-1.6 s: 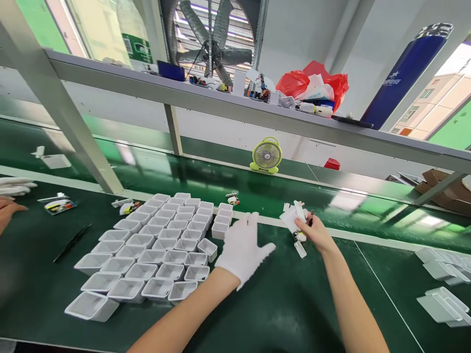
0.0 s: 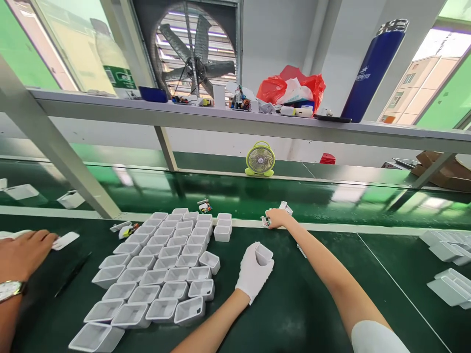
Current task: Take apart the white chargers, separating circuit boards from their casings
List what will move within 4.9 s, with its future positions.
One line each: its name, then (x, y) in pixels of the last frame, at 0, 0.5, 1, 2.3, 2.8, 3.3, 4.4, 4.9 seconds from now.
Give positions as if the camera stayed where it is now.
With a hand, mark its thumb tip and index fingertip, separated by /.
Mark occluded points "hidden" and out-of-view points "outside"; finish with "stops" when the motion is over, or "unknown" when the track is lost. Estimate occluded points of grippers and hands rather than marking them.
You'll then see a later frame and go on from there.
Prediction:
metal tweezers: hidden (402, 283) (396, 311) (376, 315) (365, 273) (358, 243) (356, 297) (350, 302)
white charger casing: (263, 255) (289, 259) (289, 269) (290, 271) (293, 279) (288, 265) (282, 243) (285, 245)
circuit board with plug cover: (266, 222) (338, 266) (324, 272) (315, 273) (312, 286) (283, 236) hidden hidden
left hand: (269, 260)/(260, 244) (297, 277)/(295, 241) (304, 295)/(306, 246) (310, 300)/(310, 248) (302, 304)/(308, 248) (311, 284)/(293, 255) (294, 253)/(283, 250) (299, 257)/(284, 247)
right hand: (263, 221)/(264, 216) (350, 315)/(346, 241) (324, 317)/(324, 249) (310, 294)/(320, 252) unknown

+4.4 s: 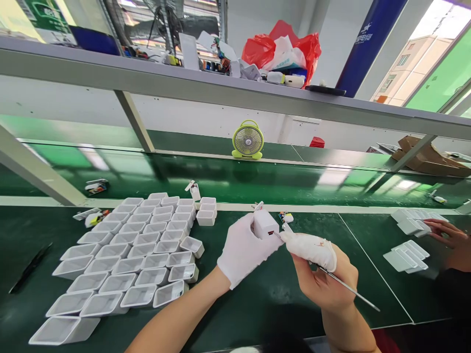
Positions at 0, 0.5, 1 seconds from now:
metal tweezers: (335, 278) (329, 283) (314, 250)
white charger casing: (266, 226) (269, 227) (279, 261)
left hand: (278, 235)/(266, 232) (282, 238)/(268, 229) (290, 304)/(284, 224)
right hand: (293, 250)/(288, 242) (299, 257)/(289, 248) (288, 280)/(281, 256)

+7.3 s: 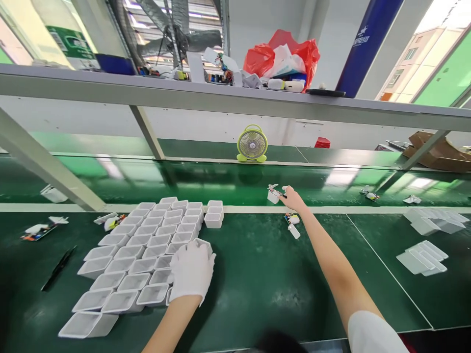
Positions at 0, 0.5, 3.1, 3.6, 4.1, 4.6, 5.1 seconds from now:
metal tweezers: (280, 193) hidden hidden hidden hidden (300, 297) (298, 247)
white charger casing: (273, 197) (183, 200) stops
white charger casing: (205, 247) (272, 262) (246, 274) (246, 274) (246, 275) (249, 275) (256, 273)
circuit board with plug cover: (293, 221) (295, 220) hidden hidden (268, 274) (259, 272) (250, 249)
left hand: (206, 252)/(204, 256) (271, 272)/(273, 258) (270, 292)/(265, 253) (270, 293)/(266, 254) (269, 296)/(265, 257) (272, 297)/(264, 256) (272, 281)/(263, 267)
right hand: (278, 200)/(280, 195) (292, 221)/(292, 215) unknown

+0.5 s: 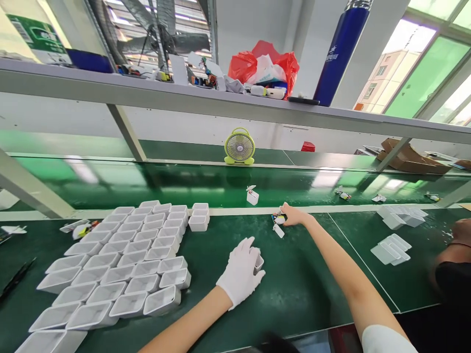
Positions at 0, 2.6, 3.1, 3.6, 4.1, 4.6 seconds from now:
metal tweezers: hidden hidden hidden hidden (278, 288) (279, 243)
white charger casing: (257, 261) (226, 270) (226, 270) (227, 272) (230, 271) (237, 270)
circuit board with plug cover: (280, 220) hidden hidden (248, 269) (239, 267) (233, 247)
left hand: (257, 271)/(259, 257) (252, 289)/(247, 251) (253, 289)/(248, 251) (252, 292)/(248, 254) (255, 294)/(247, 254) (255, 279)/(247, 265)

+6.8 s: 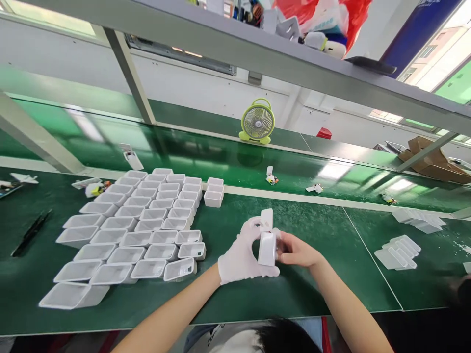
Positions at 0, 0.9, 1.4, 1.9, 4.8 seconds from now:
white charger casing: (267, 248) (278, 177) stops
white charger casing: (213, 198) (222, 202) (258, 231) (255, 229) (267, 265)
circuit board with plug cover: (272, 178) (260, 176) (262, 192) (264, 212) (264, 212)
circuit board with plug cover: (315, 188) (315, 188) (315, 188) hidden (288, 267)
left hand: (278, 266)/(272, 231) (238, 208)/(235, 207) (264, 237)/(258, 225) (258, 234)/(250, 214) (276, 285)/(280, 249)
right hand: (281, 254)/(269, 244) (256, 179)/(260, 175) unknown

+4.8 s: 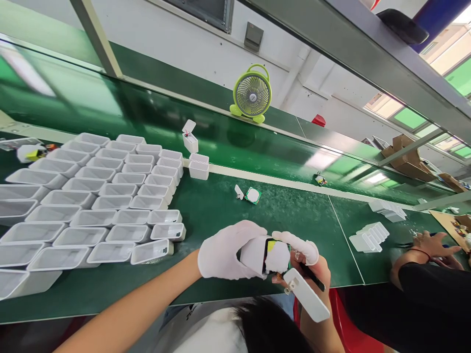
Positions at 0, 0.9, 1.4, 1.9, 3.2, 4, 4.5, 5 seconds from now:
metal tweezers: (311, 275) (300, 273) (294, 265) (309, 233) (295, 244) (302, 223) (275, 204) hidden
white charger casing: (253, 254) (254, 255) (254, 266) (246, 219) (241, 214) (239, 215) (257, 209) (284, 169)
circuit board with plug cover: (277, 258) (269, 256) (270, 274) hidden hidden hidden hidden hidden
left hand: (260, 269)/(267, 235) (261, 270)/(266, 235) (264, 255)/(265, 254) (262, 226)/(248, 226) (256, 219)/(244, 221) (257, 221)/(244, 220) (242, 221)/(234, 195) (193, 213)/(198, 207)
right hand: (273, 275)/(279, 250) (265, 274)/(273, 246) (261, 271)/(270, 246) (328, 220)/(299, 226) (267, 231)/(264, 227) (296, 211)/(278, 210) (262, 204)/(258, 202) (263, 185)/(268, 180)

